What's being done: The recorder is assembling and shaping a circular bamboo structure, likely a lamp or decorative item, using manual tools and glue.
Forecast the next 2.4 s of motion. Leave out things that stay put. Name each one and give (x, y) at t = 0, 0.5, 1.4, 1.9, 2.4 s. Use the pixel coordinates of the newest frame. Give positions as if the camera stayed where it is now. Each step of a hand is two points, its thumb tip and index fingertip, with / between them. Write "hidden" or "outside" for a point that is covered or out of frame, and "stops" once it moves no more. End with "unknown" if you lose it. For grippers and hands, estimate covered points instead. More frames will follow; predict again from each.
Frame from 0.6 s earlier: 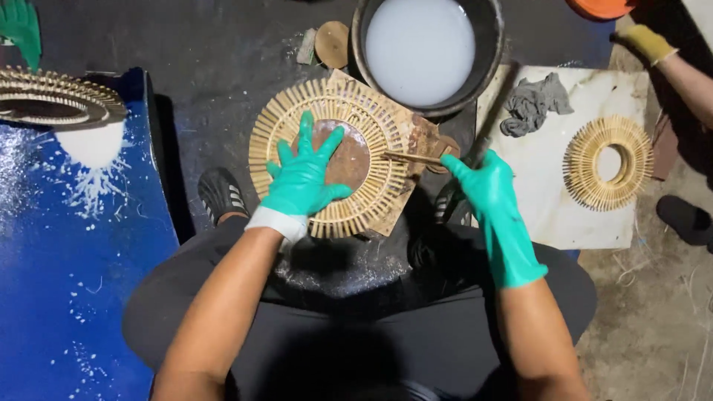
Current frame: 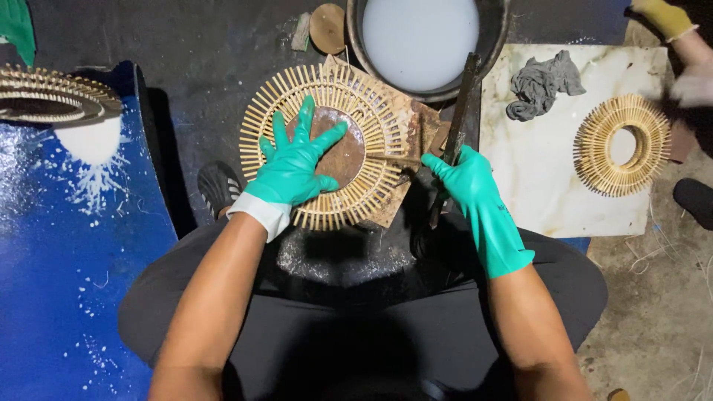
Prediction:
thin bamboo stick: (397, 159) (396, 161) (358, 194) (407, 156) (400, 157)
long dark metal blade: (457, 125) (457, 130) (501, 195) (484, 128) (466, 134)
right hand: (427, 159)/(439, 152) (426, 161)/(438, 158) (415, 185)/(413, 173) (441, 154)/(454, 155) (431, 161)/(435, 165)

